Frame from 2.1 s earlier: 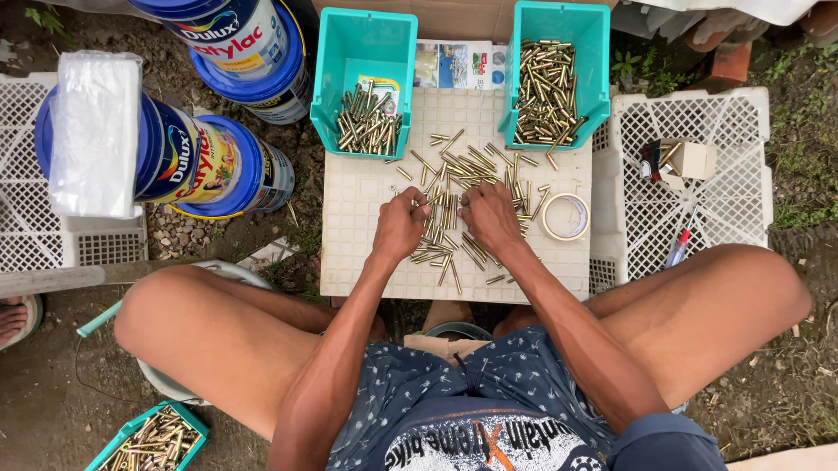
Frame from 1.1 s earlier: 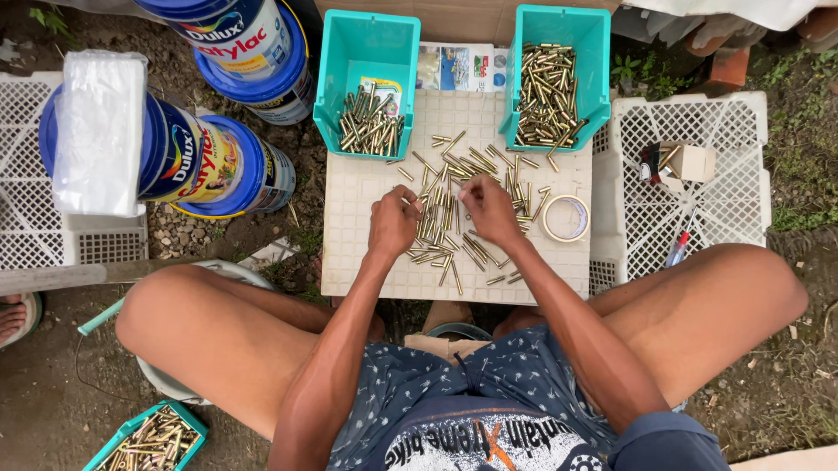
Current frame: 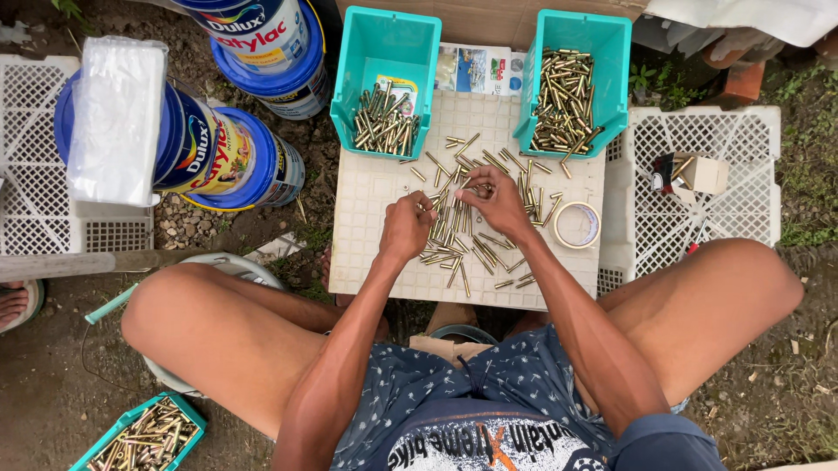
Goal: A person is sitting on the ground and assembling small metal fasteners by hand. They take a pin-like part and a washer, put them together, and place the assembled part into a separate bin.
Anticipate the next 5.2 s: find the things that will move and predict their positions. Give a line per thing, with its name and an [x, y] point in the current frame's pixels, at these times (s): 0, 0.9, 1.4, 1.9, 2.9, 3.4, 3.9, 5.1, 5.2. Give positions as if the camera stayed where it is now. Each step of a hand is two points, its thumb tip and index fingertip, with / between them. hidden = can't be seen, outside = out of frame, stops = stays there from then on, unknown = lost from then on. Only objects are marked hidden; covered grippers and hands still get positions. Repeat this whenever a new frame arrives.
brass anchor bolt: [423, 207] [447, 200] [431, 203] [434, 205] [443, 205] [451, 208] [448, 210] [455, 201] [455, 201]
small metal washer: [471, 190] [460, 195] [473, 200] [460, 201] [482, 205] [463, 203] hidden hidden hidden
left hand: [432, 215]/[431, 213] [452, 207]/[452, 194] [440, 196]/[446, 194] [442, 206]/[446, 199] [446, 209]/[447, 205] [449, 214]/[451, 206] [445, 216]/[447, 210] [451, 205]/[456, 199] [450, 209]/[455, 200]
right hand: [459, 193]/[470, 175] [457, 196]/[461, 179] [460, 203]/[457, 194] [455, 211]/[458, 196] [480, 175]/[463, 183] [473, 181]/[458, 173] [466, 215]/[449, 176] [464, 202]/[462, 179] [464, 205]/[461, 183]

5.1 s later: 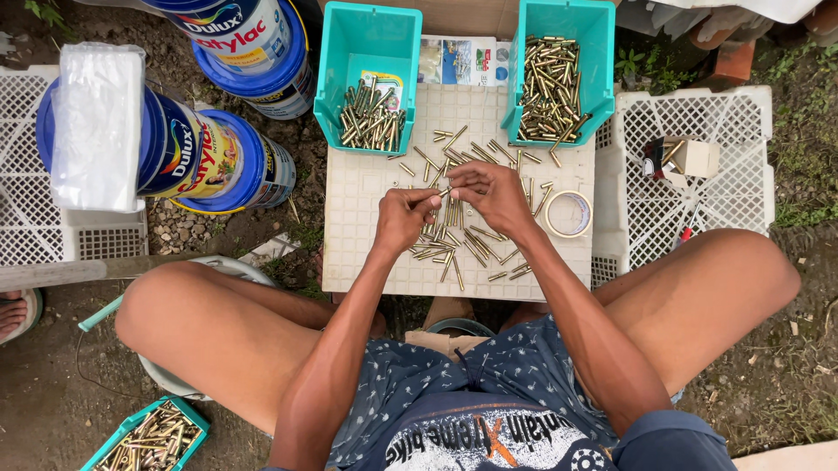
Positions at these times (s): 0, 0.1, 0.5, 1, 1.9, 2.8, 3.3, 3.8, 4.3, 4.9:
brass anchor bolt: [441, 195] [441, 195] [442, 199] [439, 200] [449, 191] [472, 203] [471, 202] [475, 201] [471, 208] [466, 206]
left hand: [438, 199]/[443, 193] [437, 203]/[442, 194] [436, 205]/[441, 197] [432, 206]/[439, 200] [432, 198]/[444, 189] [456, 200]/[469, 199] [461, 201]/[473, 197] [462, 200]/[473, 198] [464, 201]/[472, 202] [457, 202]/[464, 201]
right hand: [450, 195]/[447, 172] [450, 198]/[446, 176] [453, 200]/[447, 188] [450, 201]/[446, 192] [464, 201]/[462, 179] [485, 205]/[482, 198] [492, 198]/[488, 203] [489, 206]/[494, 200] [489, 203]/[498, 219] [482, 200]/[489, 224]

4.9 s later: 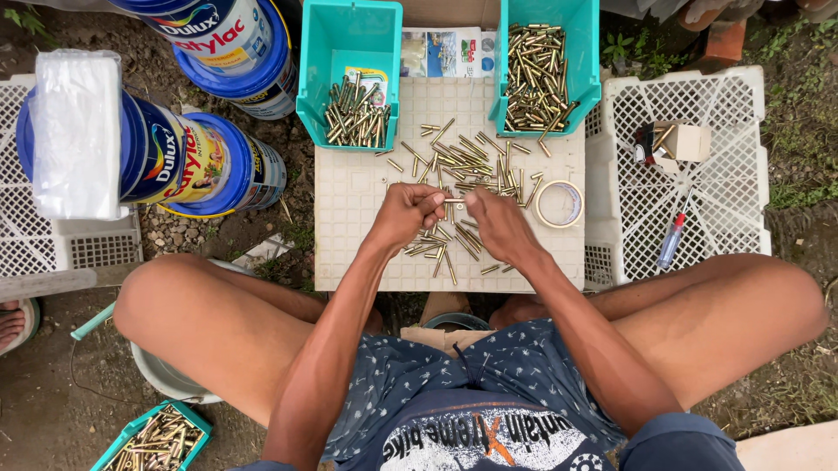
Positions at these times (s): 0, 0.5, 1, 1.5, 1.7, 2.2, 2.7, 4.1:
brass anchor bolt: [453, 200] [453, 201] [452, 200] [447, 204] [449, 203] [387, 183] [347, 66] [347, 66]
left hand: [443, 197]/[451, 196] [444, 198]/[453, 195] [441, 197]/[450, 196] [436, 202]/[443, 200] [436, 202]/[445, 198] [388, 190]/[388, 181] [389, 172]/[388, 165] [429, 202]/[434, 207]
right hand: [468, 194]/[477, 218] [469, 200]/[480, 211] [471, 186]/[472, 215] [462, 200]/[472, 216] [468, 189]/[472, 218] [462, 202]/[466, 217] [468, 209]/[472, 212] [494, 193]/[485, 179]

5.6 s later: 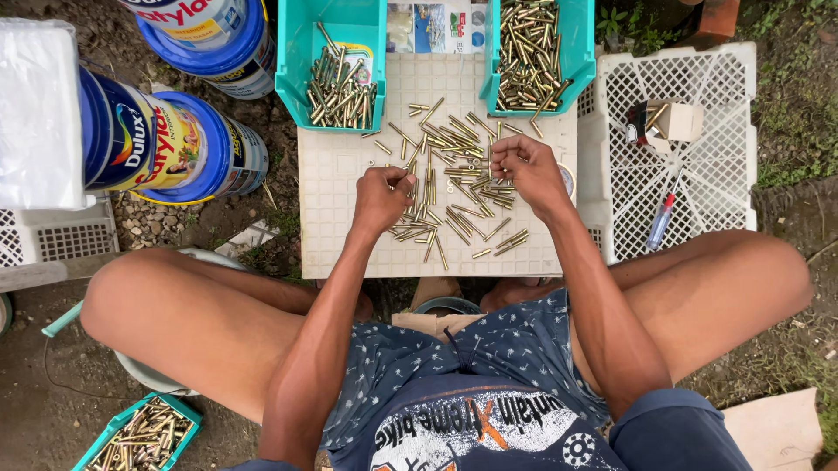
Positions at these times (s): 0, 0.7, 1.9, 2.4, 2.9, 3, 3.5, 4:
brass anchor bolt: [398, 184] [400, 180] [401, 181] [420, 190] [422, 188] [422, 186] [407, 180] [430, 195]
left hand: [411, 181]/[408, 176] [411, 184]/[405, 179] [410, 185]/[405, 177] [432, 193]/[431, 182] [431, 202]/[435, 167] [434, 184]/[439, 172] [418, 170]/[425, 168] [442, 195]/[446, 192]
right hand: [502, 162]/[494, 150] [468, 236]/[459, 232] [432, 190]/[436, 178] [448, 167]/[460, 152] [431, 193]/[445, 169] [430, 194]/[444, 169] [468, 176]/[461, 175] [450, 168]/[449, 151]

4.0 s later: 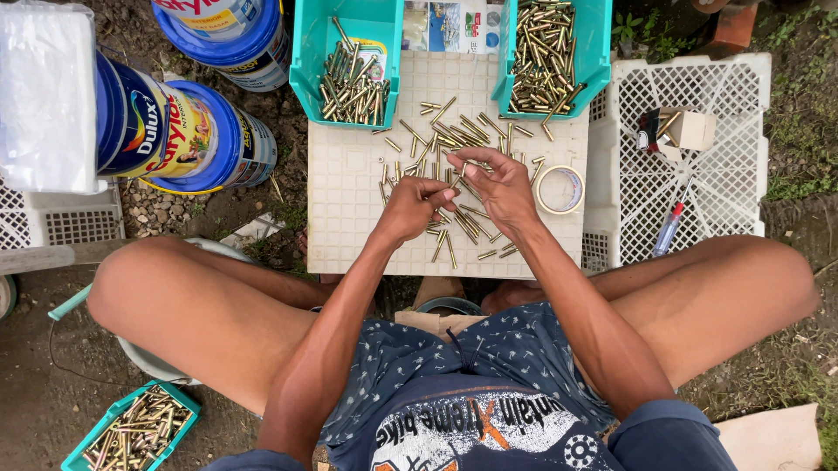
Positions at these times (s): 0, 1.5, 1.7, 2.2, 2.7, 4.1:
brass anchor bolt: [440, 194] [431, 188] [433, 185] [437, 197] [428, 188] [417, 185]
left hand: [452, 194]/[456, 191] [441, 190]/[435, 182] [442, 191]/[436, 181] [443, 182]/[450, 171] [432, 173]/[436, 170] [427, 183]/[431, 187]
right hand: [462, 167]/[461, 150] [460, 189]/[466, 186] [456, 168]/[453, 163] [450, 182]/[440, 179] [442, 189]/[438, 179] [478, 176]/[476, 172]

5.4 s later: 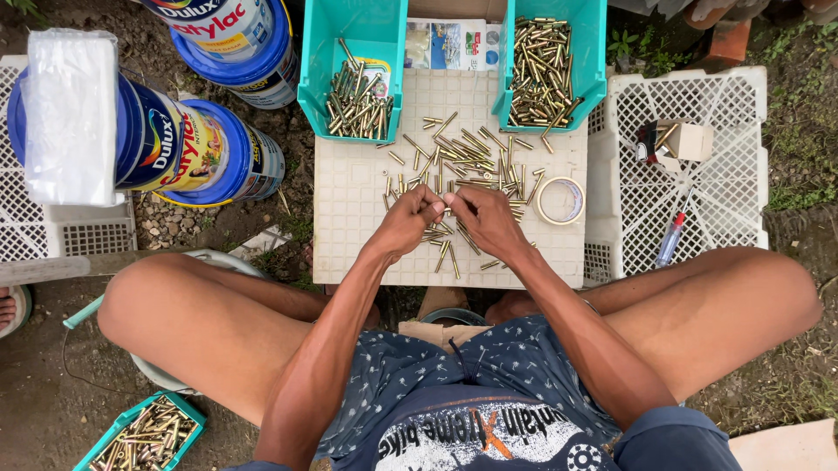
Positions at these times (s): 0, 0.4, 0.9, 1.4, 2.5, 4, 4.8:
brass anchor bolt: [439, 200] [446, 196] [446, 194] [442, 194] [443, 195] [442, 206] [352, 121]
left hand: [441, 204]/[444, 208] [438, 189]/[450, 191] [426, 184]/[435, 201] [427, 184]/[436, 201] [432, 186]/[441, 206] [427, 198]/[430, 213] [356, 139]/[347, 126]
right hand: [447, 196]/[457, 215] [458, 186]/[475, 209] [454, 206]/[466, 189] [454, 200]/[471, 207] [457, 198]/[469, 202] [458, 193]/[466, 223] [460, 207]/[466, 221]

